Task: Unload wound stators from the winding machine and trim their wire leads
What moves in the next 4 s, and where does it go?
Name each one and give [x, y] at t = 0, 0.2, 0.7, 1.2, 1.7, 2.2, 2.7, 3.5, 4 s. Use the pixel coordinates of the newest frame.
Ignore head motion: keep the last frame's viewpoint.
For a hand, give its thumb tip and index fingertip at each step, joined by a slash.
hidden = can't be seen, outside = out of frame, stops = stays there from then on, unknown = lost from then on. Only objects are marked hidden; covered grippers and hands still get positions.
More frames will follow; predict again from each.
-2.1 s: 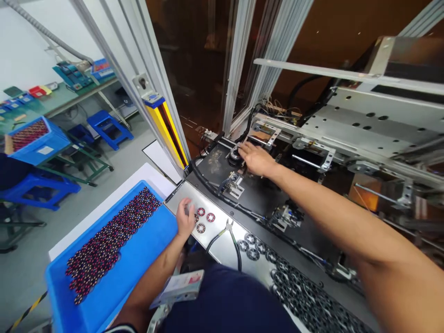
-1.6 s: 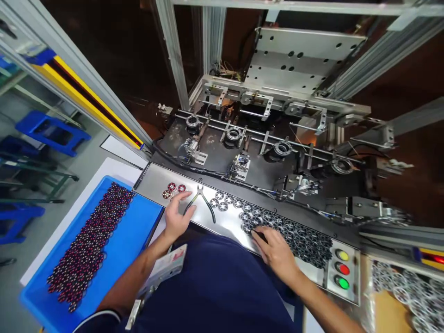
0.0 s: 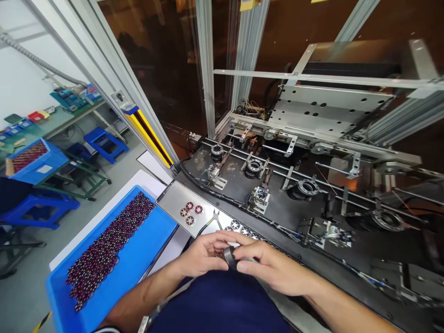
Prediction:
dark metal stator core: [230, 258] [253, 178] [254, 163] stops
dark metal stator core: hidden [276, 278] [276, 278] [276, 278] [276, 278] [264, 268] [249, 256] [254, 266] [257, 256]
left hand: [227, 263]/[233, 241] [221, 233]/[223, 222] [232, 237]/[231, 236] [234, 239]/[231, 237] [236, 242]/[233, 239] [234, 245]/[233, 242] [247, 257]/[252, 242] [257, 276]/[252, 252] [262, 267]/[253, 247]
right hand: [237, 259]/[233, 270] [255, 182]/[250, 191] [251, 165]/[253, 168] [248, 166]/[249, 165] [268, 172]/[267, 166] [261, 263]/[257, 260] [249, 264]/[244, 254] [265, 269]/[250, 275] [252, 267]/[241, 255]

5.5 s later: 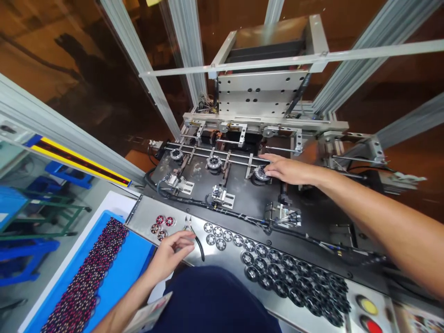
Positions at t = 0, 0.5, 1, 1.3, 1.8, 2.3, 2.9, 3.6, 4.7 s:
dark metal stator core: [251, 273] [251, 273] [252, 274] [242, 275] [222, 271] [207, 313] [247, 296] [330, 185] [329, 187]
left hand: [193, 244]/[193, 235] [196, 251]/[198, 243] [238, 284]/[249, 274] [239, 286]/[240, 275] [221, 274]/[223, 255] [213, 312]/[218, 275] [209, 288]/[212, 242] [186, 237]/[184, 224] [173, 237]/[174, 225]
right hand: [263, 173]/[268, 179] [262, 173]/[265, 180] [267, 172]/[260, 173] [283, 182]/[261, 176] [233, 277]/[222, 246] [222, 313]/[207, 302] [248, 283]/[243, 293] [328, 183]/[327, 180] [349, 204]/[325, 183]

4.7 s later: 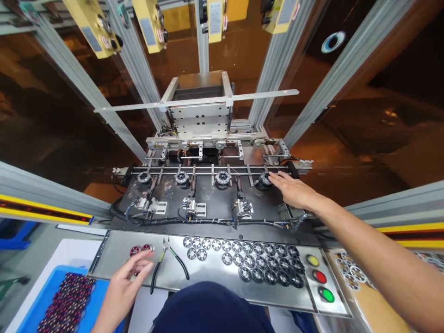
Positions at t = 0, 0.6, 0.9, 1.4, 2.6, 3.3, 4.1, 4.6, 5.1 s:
left hand: [151, 262]/[151, 249] [143, 268]/[143, 255] [142, 265]/[143, 254] [123, 265]/[128, 258] [108, 248]/[109, 250] [116, 243]/[117, 241] [128, 244]/[127, 242] [128, 246]/[127, 243] [120, 247]/[122, 246]
right hand: [281, 188]/[265, 176] [246, 179]/[225, 176] [242, 181]/[219, 180] [206, 179]/[185, 176] [306, 307]/[315, 299] [310, 294]/[320, 282] [303, 287]/[310, 265] unknown

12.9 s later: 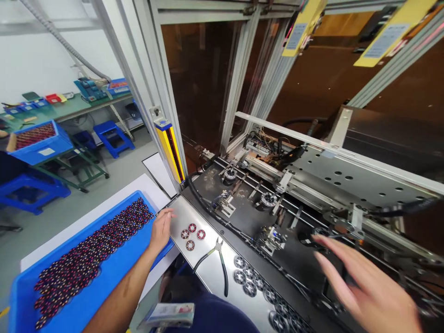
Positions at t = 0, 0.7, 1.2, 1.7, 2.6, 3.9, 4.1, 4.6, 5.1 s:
left hand: [170, 212]/[176, 216] [202, 189]/[203, 182] [225, 186]/[232, 175] [223, 188]/[232, 175] [262, 208]/[268, 198] [265, 210]/[273, 201] [296, 225]/[298, 214] [322, 257]/[333, 242] [311, 255]/[332, 243]
right hand: [316, 258]/[306, 236] [231, 179]/[233, 177] [234, 168]/[238, 168] [234, 173]/[237, 174] [270, 198]/[273, 197] [342, 239]/[349, 255] [322, 240]/[327, 248] [323, 222]/[327, 222] [324, 223]/[326, 227]

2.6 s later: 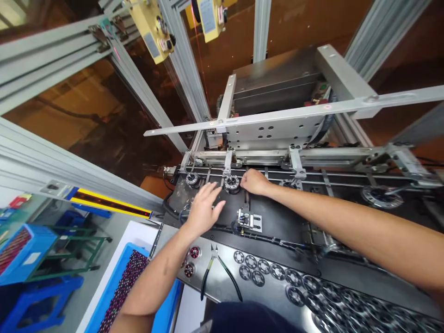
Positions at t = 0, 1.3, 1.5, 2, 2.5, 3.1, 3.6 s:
left hand: [221, 200]/[222, 187] [231, 197]/[233, 184] [251, 199]/[250, 187] [295, 210]/[296, 190] [287, 214]/[296, 191] [352, 217]/[390, 201] [349, 217]/[388, 201]
right hand: [235, 181]/[238, 177] [301, 183]/[313, 193] [290, 192]/[299, 196] [286, 174]/[291, 171] [283, 177]/[288, 178] [376, 191]/[382, 192] [378, 168]/[387, 166]

